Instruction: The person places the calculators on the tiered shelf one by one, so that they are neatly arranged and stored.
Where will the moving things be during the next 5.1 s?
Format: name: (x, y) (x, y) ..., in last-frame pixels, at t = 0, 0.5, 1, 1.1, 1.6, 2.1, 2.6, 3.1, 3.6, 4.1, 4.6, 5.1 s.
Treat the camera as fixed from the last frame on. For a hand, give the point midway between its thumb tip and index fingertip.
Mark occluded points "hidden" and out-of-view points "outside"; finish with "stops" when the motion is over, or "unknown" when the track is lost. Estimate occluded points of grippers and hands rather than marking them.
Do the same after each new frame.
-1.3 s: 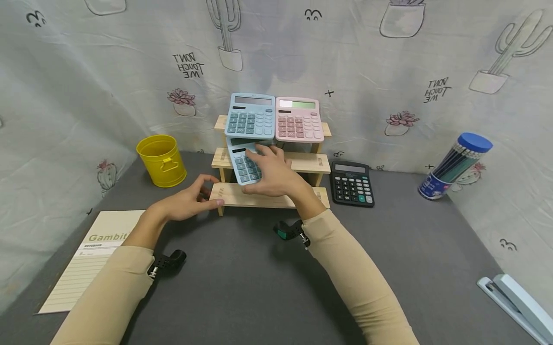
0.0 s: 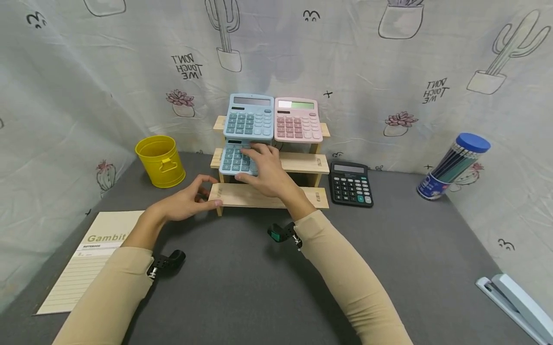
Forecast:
right hand: (234, 162) (240, 169) (259, 180) (264, 181) (305, 179) (334, 174) (342, 170) (343, 172) (339, 173) (334, 174) (337, 177) (338, 177)

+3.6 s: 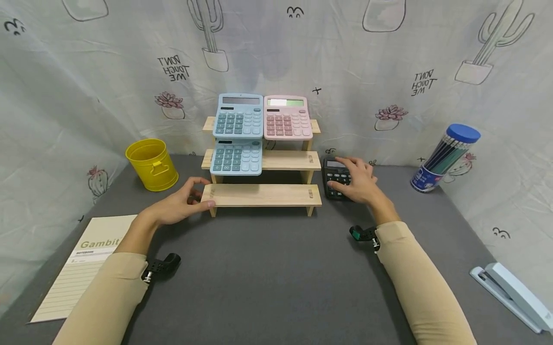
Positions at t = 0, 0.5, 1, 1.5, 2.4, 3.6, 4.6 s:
black calculator: (343, 178) (341, 178) (342, 178) (342, 177) (352, 173) (331, 173) (294, 170)
right hand: (331, 169) (327, 171) (329, 173) (331, 173) (342, 169) (320, 176) (285, 175)

